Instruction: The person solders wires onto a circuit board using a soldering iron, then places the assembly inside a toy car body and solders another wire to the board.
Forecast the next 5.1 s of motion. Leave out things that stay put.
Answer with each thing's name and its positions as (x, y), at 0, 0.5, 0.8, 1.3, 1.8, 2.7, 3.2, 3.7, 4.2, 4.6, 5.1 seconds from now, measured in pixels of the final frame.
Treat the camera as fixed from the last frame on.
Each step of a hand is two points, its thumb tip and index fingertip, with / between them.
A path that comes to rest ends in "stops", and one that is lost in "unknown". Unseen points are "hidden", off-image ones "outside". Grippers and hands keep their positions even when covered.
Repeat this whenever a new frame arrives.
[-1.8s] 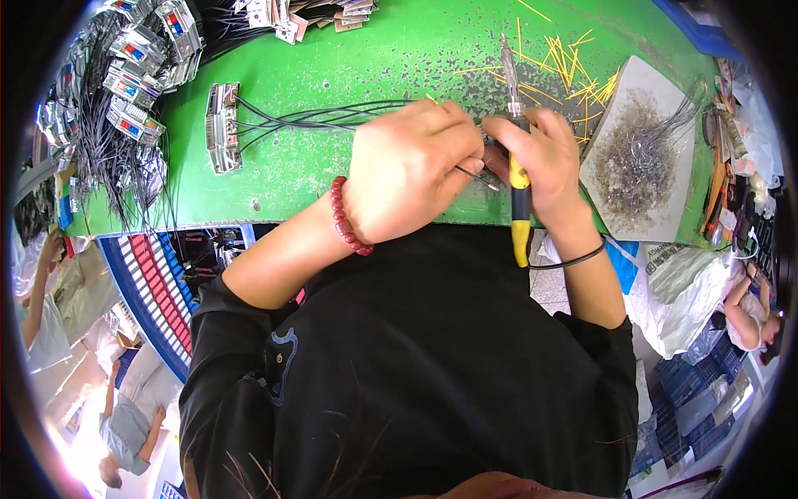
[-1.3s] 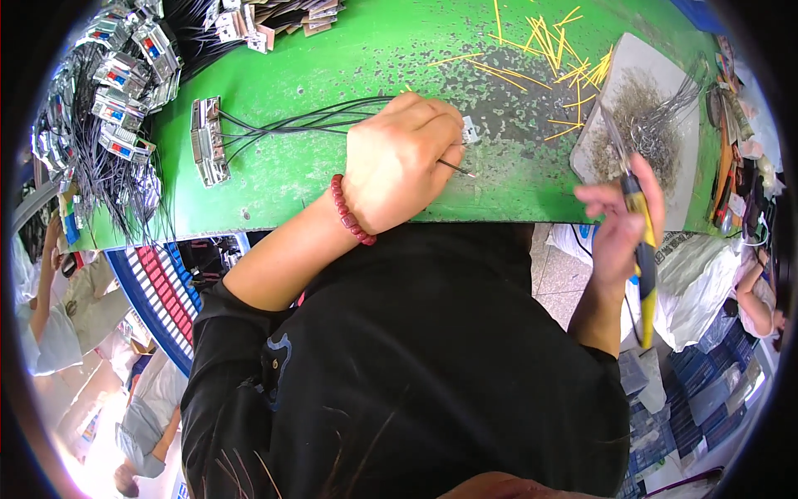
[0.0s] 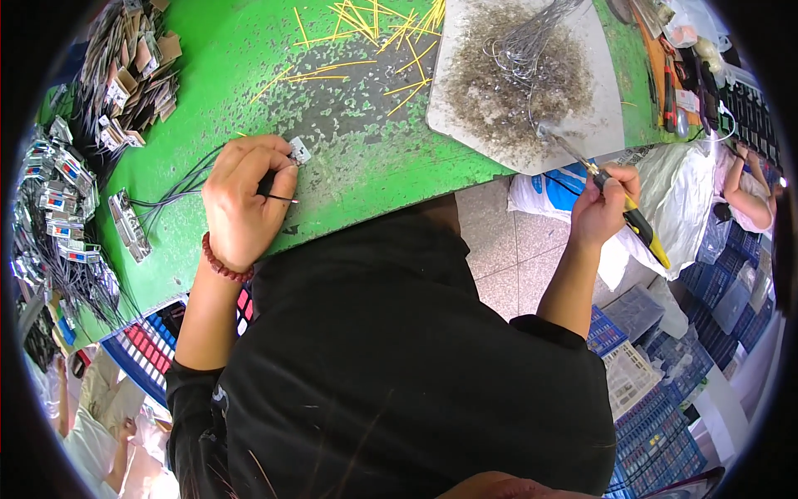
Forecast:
yellow and black soldering iron: (615, 197) (609, 192) (472, 189) (433, 177) (436, 178) (438, 177) (436, 175) stops
right hand: (604, 177)/(606, 173) (612, 184)/(610, 178) (436, 182)/(451, 164) (394, 175)/(413, 153) (395, 172)/(411, 156) (399, 171)/(412, 156) (394, 172)/(409, 154) (402, 173)/(419, 153) stops

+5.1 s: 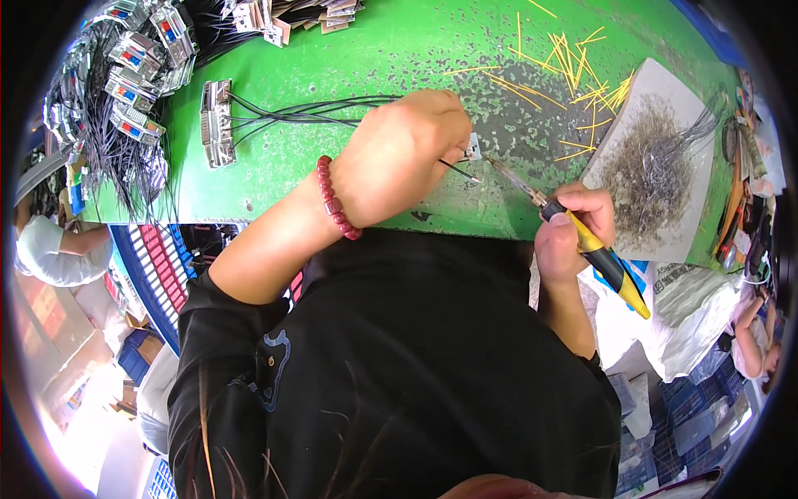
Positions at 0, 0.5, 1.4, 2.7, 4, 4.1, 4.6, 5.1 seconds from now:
yellow and black soldering iron: (577, 231) (577, 230) (582, 221) (560, 189) (556, 182) (548, 182) (525, 173) (658, 272)
left hand: (451, 152)/(451, 144) (453, 153)/(452, 143) (450, 149)/(451, 143) (464, 140)/(455, 133) (464, 139)/(458, 133) (463, 141)/(456, 134) (454, 143)/(452, 135) (449, 140)/(449, 135)
right hand: (553, 213)/(565, 203) (551, 208)/(562, 197) (560, 203)/(572, 178) (513, 149)/(529, 120) (504, 141)/(525, 111) (499, 147)/(517, 115) (481, 145)/(494, 110) (667, 281)/(655, 218)

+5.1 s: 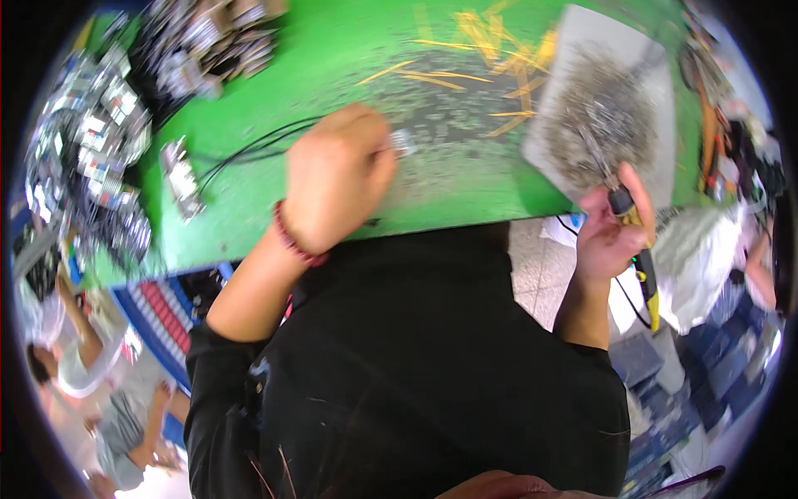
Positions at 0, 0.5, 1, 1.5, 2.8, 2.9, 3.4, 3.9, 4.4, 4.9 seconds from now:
yellow and black soldering iron: (630, 218) (655, 252) (655, 240) (529, 192) (529, 190) (530, 190) (527, 190) (524, 190) (534, 193) (541, 205)
left hand: (378, 146)/(376, 142) (373, 152)/(368, 153) (375, 152)/(369, 150) (385, 149)/(381, 148) (385, 151)/(380, 149) (387, 151)/(383, 149) (388, 152)/(383, 149) (385, 147)/(380, 145) (384, 144)/(380, 145) (378, 176)/(392, 150)
right hand: (641, 225)/(614, 163) (646, 230)/(649, 226) (651, 226)/(651, 222) (497, 179)/(507, 166) (497, 177)/(507, 163) (497, 178)/(506, 165) (496, 174)/(507, 162) (483, 174)/(499, 163) (506, 178)/(516, 166) (508, 192)/(525, 178)

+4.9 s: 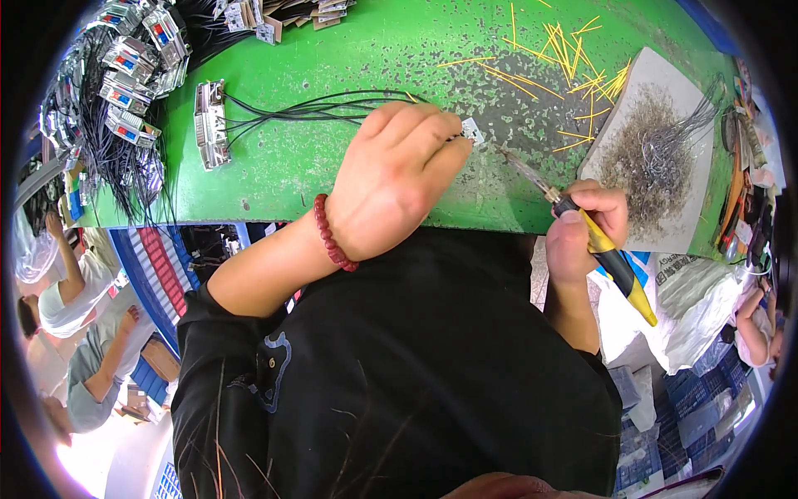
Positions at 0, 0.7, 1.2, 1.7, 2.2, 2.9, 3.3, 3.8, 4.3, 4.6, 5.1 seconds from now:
yellow and black soldering iron: (589, 231) (570, 225) (611, 204) (614, 190) (597, 192) (603, 192) (601, 177) (590, 211) (496, 147) (465, 152) (613, 157)
wire assembly with small circuit board and chrome piece: (327, 106) (320, 109) (317, 110) (314, 111) (319, 111) (321, 110) (322, 110) (325, 111) (347, 109) (295, 134) (289, 189)
right hand: (562, 211)/(578, 201) (534, 207)/(559, 195) (587, 199)/(603, 171) (599, 183)/(592, 158) (569, 188)/(582, 167) (579, 179)/(591, 162) (570, 169)/(600, 143) (574, 197)/(585, 171) (477, 152)/(463, 124) (441, 150)/(437, 120) (580, 121)/(595, 100)

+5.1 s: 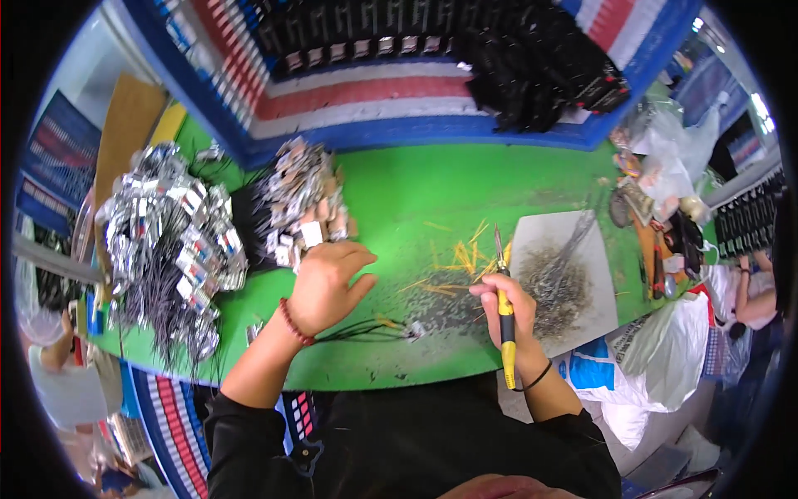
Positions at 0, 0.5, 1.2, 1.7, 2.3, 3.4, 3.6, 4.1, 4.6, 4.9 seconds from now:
yellow and black soldering iron: (505, 306) (546, 310) (545, 308) (531, 232) (498, 230) (459, 326) (456, 327) (463, 321) (464, 320) (476, 320)
wire assembly with small circuit board and chrome piece: (349, 332) (349, 332) (349, 332) (349, 332) (349, 332) (328, 337) stops
black toy car body: (511, 90) (515, 89) (413, 99) (389, 152) (418, 200) (376, 266) stops
left hand: (370, 275)/(371, 256) (513, 126)/(518, 109) (426, 120)/(428, 101) (461, 219)/(469, 191) (411, 206)/(410, 196) (409, 321)/(409, 312) (413, 321)/(412, 311) (416, 327)/(413, 323) stops
right hand: (480, 295)/(485, 279) (527, 293)/(533, 279) (520, 284)/(533, 265) (494, 213)/(510, 193) (480, 220)/(479, 210) (424, 327)/(433, 308) (426, 319)/(431, 309) (429, 325)/(436, 303) (426, 329)/(435, 302) (440, 319)/(449, 295)

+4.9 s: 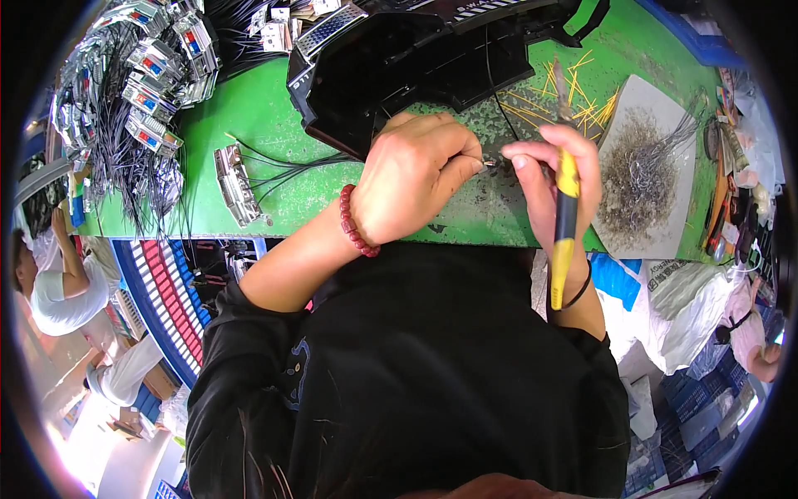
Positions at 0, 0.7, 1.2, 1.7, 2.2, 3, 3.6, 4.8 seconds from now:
yellow and black soldering iron: (567, 181) (554, 198) (548, 198) (550, 198) (545, 197) (549, 187) (524, 174) (519, 184)
wire assembly with small circuit board and chrome piece: (334, 160) (332, 161) (332, 160) (333, 159) (333, 160) (335, 159) (333, 162) (304, 153)
right hand: (512, 159)/(538, 129) (502, 177)/(523, 156) (497, 171)/(514, 153) (504, 170)/(518, 154) (494, 174)/(510, 156) (492, 166)/(516, 132) (495, 165)/(493, 141) (502, 171)/(510, 137)

